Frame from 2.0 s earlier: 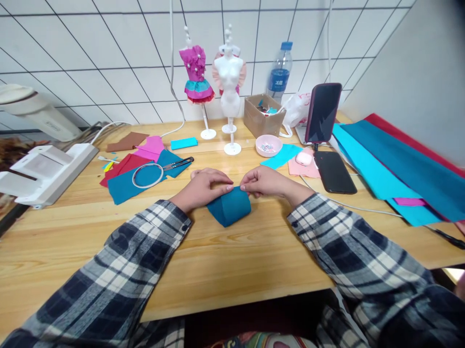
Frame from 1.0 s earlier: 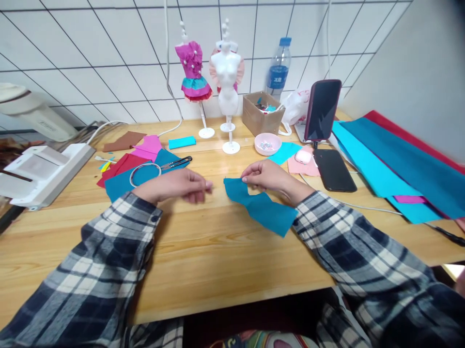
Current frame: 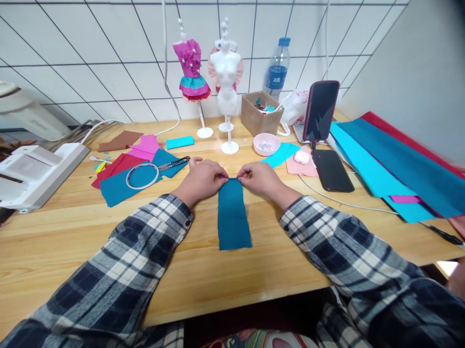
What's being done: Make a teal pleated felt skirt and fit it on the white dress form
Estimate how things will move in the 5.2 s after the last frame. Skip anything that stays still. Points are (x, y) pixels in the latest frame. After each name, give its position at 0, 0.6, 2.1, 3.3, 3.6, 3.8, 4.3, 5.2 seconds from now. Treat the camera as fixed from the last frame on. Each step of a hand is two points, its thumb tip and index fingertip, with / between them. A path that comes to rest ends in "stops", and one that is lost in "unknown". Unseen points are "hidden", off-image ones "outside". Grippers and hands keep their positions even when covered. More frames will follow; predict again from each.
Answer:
right hand: (242, 180)/(238, 180) (242, 179)/(239, 182) (240, 180)/(237, 180) (238, 171)/(236, 171) (239, 174)/(237, 173) (239, 175)/(238, 175) (240, 175)/(239, 176) (234, 182)/(232, 172)

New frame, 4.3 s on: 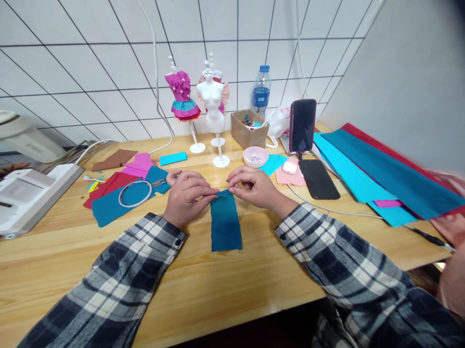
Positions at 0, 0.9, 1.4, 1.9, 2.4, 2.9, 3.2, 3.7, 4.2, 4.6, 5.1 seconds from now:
right hand: (229, 190)/(229, 190) (224, 197)/(222, 187) (233, 189)/(221, 180) (225, 192)/(218, 183) (222, 191)/(220, 188) (224, 188)/(219, 177) (225, 191)/(217, 182) (225, 189)/(222, 182) (224, 192)/(223, 191) stops

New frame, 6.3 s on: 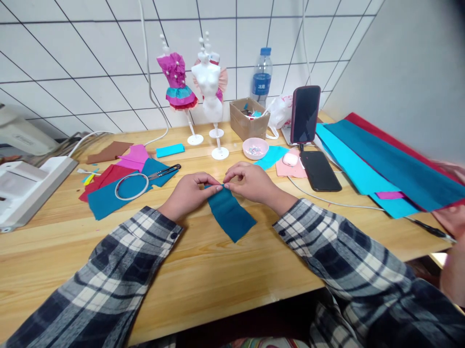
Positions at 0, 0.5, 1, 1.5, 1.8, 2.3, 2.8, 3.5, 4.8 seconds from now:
teal felt strip: (230, 214) (231, 213) (210, 179) (212, 179) (211, 179) (211, 179) (210, 180) (211, 180) (208, 175)
left hand: (224, 187)/(219, 188) (225, 191)/(221, 184) (180, 164)/(159, 144) (223, 203)/(220, 203) (221, 202)/(220, 205) (216, 201)/(216, 202) (215, 200)/(210, 197) (216, 193)/(210, 188) (215, 195)/(216, 197)
right hand: (226, 184)/(223, 182) (227, 182)/(226, 183) (222, 191)/(223, 192) (229, 197)/(225, 199) (228, 200)/(223, 198) (227, 198)/(226, 192) (227, 199)/(227, 192) (226, 197)/(227, 199) (225, 196)/(215, 186)

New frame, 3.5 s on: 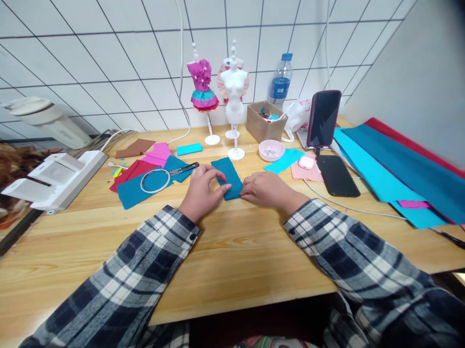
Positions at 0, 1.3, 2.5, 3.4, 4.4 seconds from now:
teal felt strip: (228, 178) (226, 173) (228, 172) (232, 215) (253, 228)
left hand: (232, 190)/(227, 186) (232, 192)/(232, 194) (235, 188)/(233, 187) (238, 187)/(239, 192) (224, 205)/(221, 206)
right hand: (242, 195)/(242, 197) (241, 194)/(232, 184) (241, 185)/(234, 179) (248, 205)/(245, 200) (244, 196)/(242, 195)

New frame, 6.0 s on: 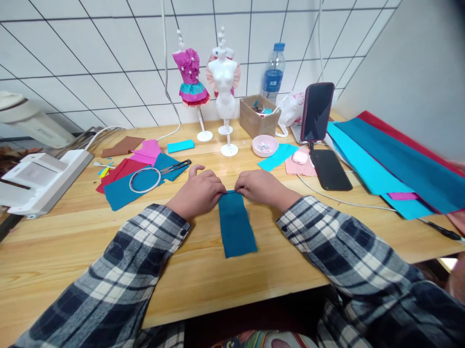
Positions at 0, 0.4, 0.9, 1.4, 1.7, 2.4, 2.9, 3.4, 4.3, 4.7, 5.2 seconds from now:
teal felt strip: (237, 224) (238, 224) (239, 222) (238, 220) (241, 215) (244, 203) (247, 203) (239, 203) stops
left hand: (221, 192)/(225, 196) (233, 190)/(232, 191) (231, 186)/(230, 190) (231, 186)/(230, 188) (231, 185)/(231, 187) (233, 183)/(235, 185) (234, 184)/(237, 186) (234, 182)/(236, 184) (234, 184)/(236, 186) (234, 185)/(235, 186) (230, 187)/(236, 191)
right hand: (238, 190)/(237, 193) (239, 189)/(237, 190) (273, 173)/(271, 173) (267, 185)/(264, 187) (264, 184)/(263, 188) (240, 180)/(239, 182) (241, 183)/(240, 182) (241, 186)/(238, 179) (242, 183)/(240, 184) (244, 183)/(242, 185) (247, 185)/(246, 188)

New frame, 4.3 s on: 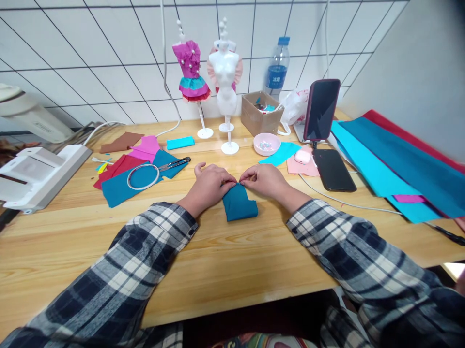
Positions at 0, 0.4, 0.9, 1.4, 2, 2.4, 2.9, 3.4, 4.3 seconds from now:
teal felt strip: (238, 203) (240, 203) (242, 202) (241, 202) (241, 204) (236, 200) (238, 199) (224, 172) (230, 176)
left hand: (234, 183)/(236, 185) (234, 184)/(235, 185) (229, 186)/(236, 190) (227, 189)/(235, 189) (237, 187)/(232, 188) (236, 185)/(232, 186) (236, 184)/(232, 185) (196, 161)/(182, 141) (229, 195)/(229, 195)
right hand: (242, 182)/(240, 182) (244, 182)/(242, 184) (247, 184)/(246, 187) (252, 175)/(246, 174) (244, 182)/(242, 182) (242, 183)/(241, 178) (243, 180)/(241, 180) (238, 189)/(239, 190) (243, 193)/(244, 192)

